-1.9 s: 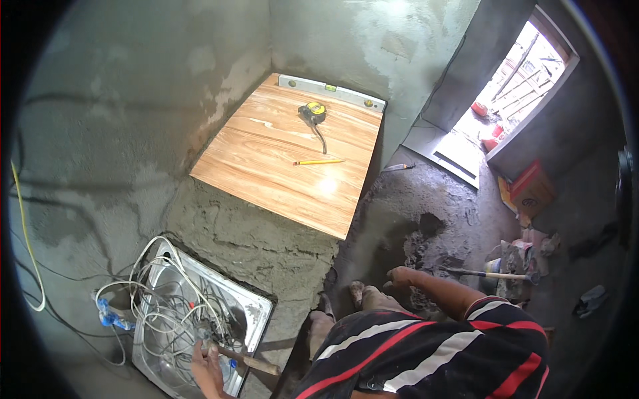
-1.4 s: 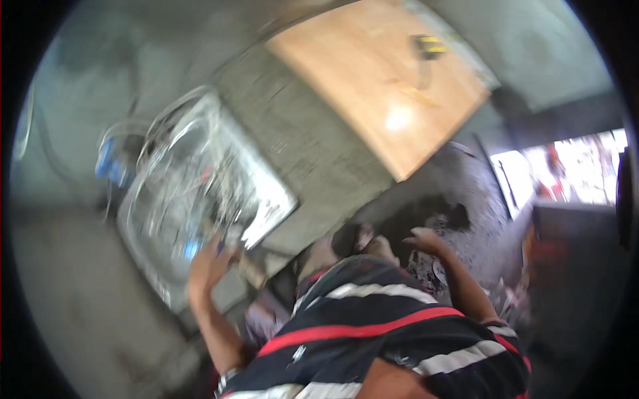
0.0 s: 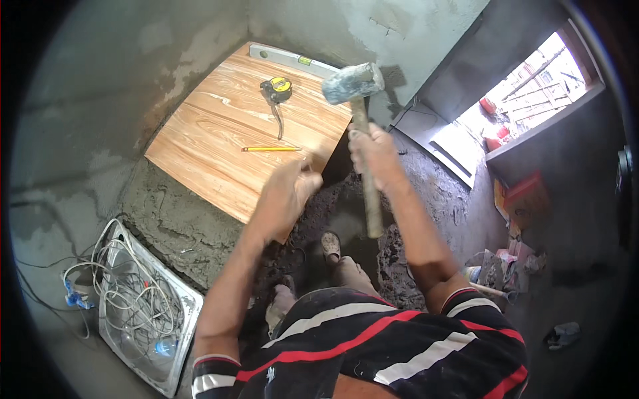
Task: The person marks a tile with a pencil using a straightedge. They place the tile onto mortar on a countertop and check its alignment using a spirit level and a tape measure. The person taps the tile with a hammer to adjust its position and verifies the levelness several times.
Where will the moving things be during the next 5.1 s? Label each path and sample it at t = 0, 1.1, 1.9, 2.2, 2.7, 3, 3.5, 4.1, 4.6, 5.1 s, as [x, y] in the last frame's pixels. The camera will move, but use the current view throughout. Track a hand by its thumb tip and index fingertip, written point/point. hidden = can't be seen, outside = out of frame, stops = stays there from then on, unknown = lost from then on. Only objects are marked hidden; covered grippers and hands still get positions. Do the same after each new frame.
rubber mallet with wooden handle: [359, 115] [343, 95] [344, 101] [343, 100] [341, 99] [345, 99] [346, 100] [322, 129] [325, 131] [389, 162]
left hand: [319, 181]/[309, 160] [310, 108]/[299, 94] [311, 107]/[300, 93] [310, 108]/[298, 95] [311, 108]/[299, 95] [312, 107]/[300, 95] [301, 122]/[292, 108] [279, 134]/[271, 117] [280, 132]/[271, 117] [276, 139]/[266, 125]
right hand: [351, 134]/[348, 132] [355, 110]/[351, 94] [356, 115]/[351, 99] [355, 114]/[351, 98] [355, 113]/[351, 97] [357, 113]/[353, 96] [357, 113]/[353, 97] [340, 141]/[330, 122] [342, 144]/[333, 125] [380, 171]/[383, 163]

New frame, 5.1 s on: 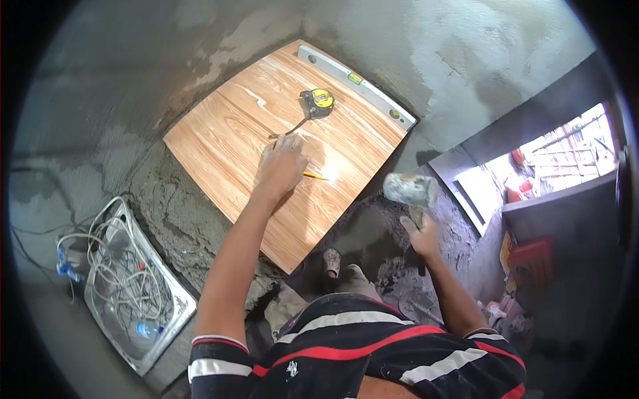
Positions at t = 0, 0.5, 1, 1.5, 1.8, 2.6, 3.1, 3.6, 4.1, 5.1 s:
rubber mallet with wooden handle: [415, 211] [405, 282] [385, 288] [345, 236] [327, 223] [324, 221] [369, 186] [371, 153] [378, 154] [259, 129]
yellow pencil: [310, 174] [310, 174] [310, 174] [310, 174] [310, 174] [310, 174] [310, 174] [310, 174] [301, 166] [223, 150]
left hand: [306, 158]/[299, 140] [291, 189]/[278, 150] [292, 191]/[277, 153] [293, 166]/[281, 136] [304, 173]/[296, 143] [304, 173]/[298, 142] [303, 173]/[295, 142] [301, 174]/[291, 146] [296, 170]/[291, 150] [224, 166]/[221, 171]
right hand: [404, 219]/[409, 210] [397, 286]/[404, 289] [380, 296]/[387, 297] [353, 250]/[359, 239] [339, 241]/[345, 218] [334, 238]/[339, 216] [374, 202]/[381, 186] [377, 166]/[380, 153] [383, 169]/[385, 158] [271, 139]/[275, 137]

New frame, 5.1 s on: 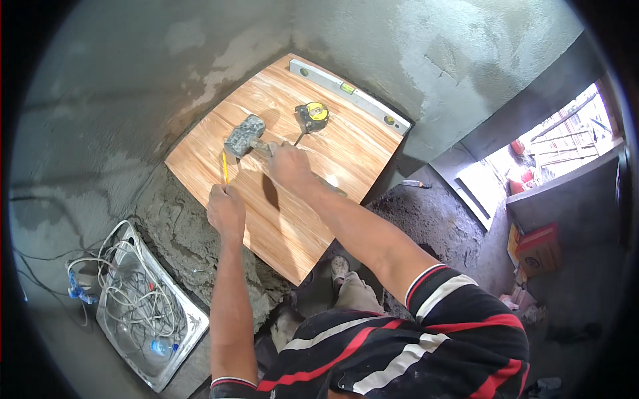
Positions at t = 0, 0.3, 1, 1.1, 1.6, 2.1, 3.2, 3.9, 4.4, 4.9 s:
rubber mallet with wooden handle: [260, 148] [256, 129] [269, 142] stops
silver spirit level: [348, 93] [348, 93] [351, 86] [345, 88] [354, 137] [340, 196] [339, 195] [335, 199] [339, 196] [344, 194]
yellow pencil: [226, 170] [239, 164] [240, 171] stops
left hand: [228, 186]/[226, 190] [239, 181]/[236, 185] [326, 248]/[304, 231] [338, 256]/[313, 236] [317, 290]/[285, 274] [288, 274]/[272, 260] [287, 271]/[267, 258] [285, 278]/[257, 261] [289, 277]/[258, 262] [292, 278]/[258, 261]
right hand: [272, 156]/[276, 154] [262, 139]/[264, 134] [359, 101]/[365, 91] [361, 99]/[367, 97] [387, 147]/[382, 136] [362, 181]/[350, 175] [370, 179]/[354, 160] [374, 173]/[363, 153] [381, 145]/[379, 128] [352, 131]/[349, 124]

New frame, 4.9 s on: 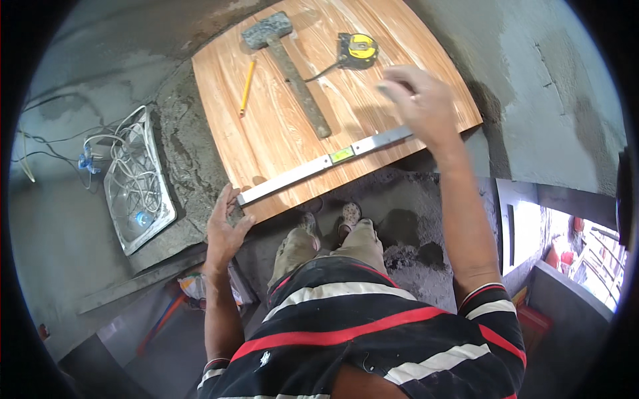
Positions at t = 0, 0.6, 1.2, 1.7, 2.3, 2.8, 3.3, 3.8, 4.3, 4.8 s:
rubber mallet with wooden handle: [285, 63] [283, 45] [465, 44] [462, 68] [456, 59] [443, 47] [478, 73] [482, 102] [482, 101] [476, 105]
left hand: [249, 217]/[228, 185] [213, 218]/[206, 190] [378, 104]/[384, 84] [416, 74]/[407, 50] [416, 74]/[407, 50] [416, 76]/[407, 51] [418, 71]/[408, 48] [418, 72]/[407, 46] [416, 91]/[405, 48] [417, 91]/[405, 47]
right hand: [378, 87]/[383, 77] [282, 60]/[288, 55] [473, 57]/[476, 46] [468, 84]/[470, 69] [465, 79]/[465, 61] [452, 61]/[451, 45] [482, 86]/[483, 76] [484, 120]/[489, 107] [483, 121]/[490, 99] [479, 123]/[485, 103]

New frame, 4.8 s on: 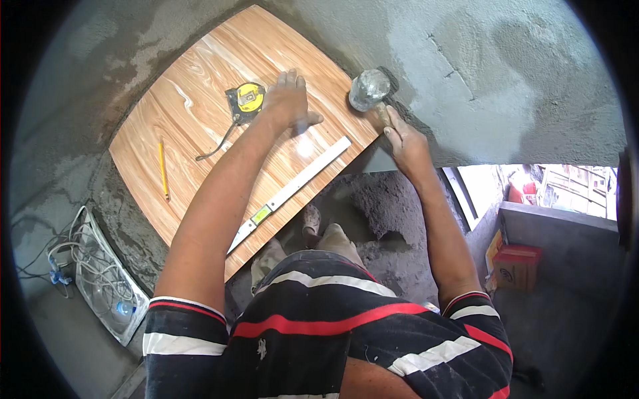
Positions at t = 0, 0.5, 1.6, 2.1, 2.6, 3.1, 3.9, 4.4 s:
rubber mallet with wooden handle: [380, 113] [335, 58] [283, 26] [321, 48] [362, 84] [372, 104] [379, 120] [375, 117]
right hand: [387, 130]/[389, 107] [346, 77]/[346, 57] [291, 33]/[290, 20] [334, 59]/[330, 41] [368, 101]/[370, 78] [379, 123]/[383, 100] [388, 140]/[390, 119] [384, 136]/[384, 113]

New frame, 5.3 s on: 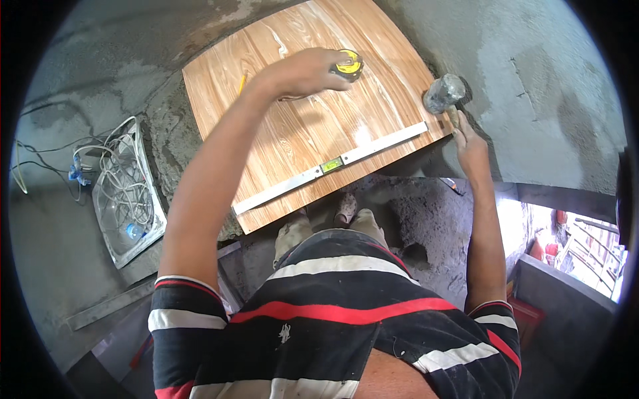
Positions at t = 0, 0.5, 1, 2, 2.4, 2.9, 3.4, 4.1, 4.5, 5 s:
rubber mallet with wooden handle: [451, 114] [480, 172] [474, 181] [471, 172] [472, 164] [461, 106] [410, 44] [383, 36] [358, 45] [358, 45]
silver spirit level: [332, 165] [332, 165] [332, 165] [335, 162] [335, 162] [335, 162] [308, 188] [269, 228] [260, 193] [291, 106]
left hand: [347, 88]/[344, 58] [181, 163]/[172, 149] [240, 221]/[230, 194] [233, 209]/[217, 189] [251, 187]/[241, 166] [321, 171]/[314, 136] [287, 206]/[287, 190] [259, 241]/[258, 223] [252, 203]/[255, 189] [209, 204]/[199, 167]
right hand: [457, 131]/[461, 113] [469, 177]/[469, 175] [463, 184]/[462, 193] [461, 175]/[462, 183] [464, 170]/[466, 170] [468, 127]/[470, 111] [415, 61]/[419, 51] [393, 45]/[401, 44] [372, 61]/[374, 44] [318, 148]/[326, 135]

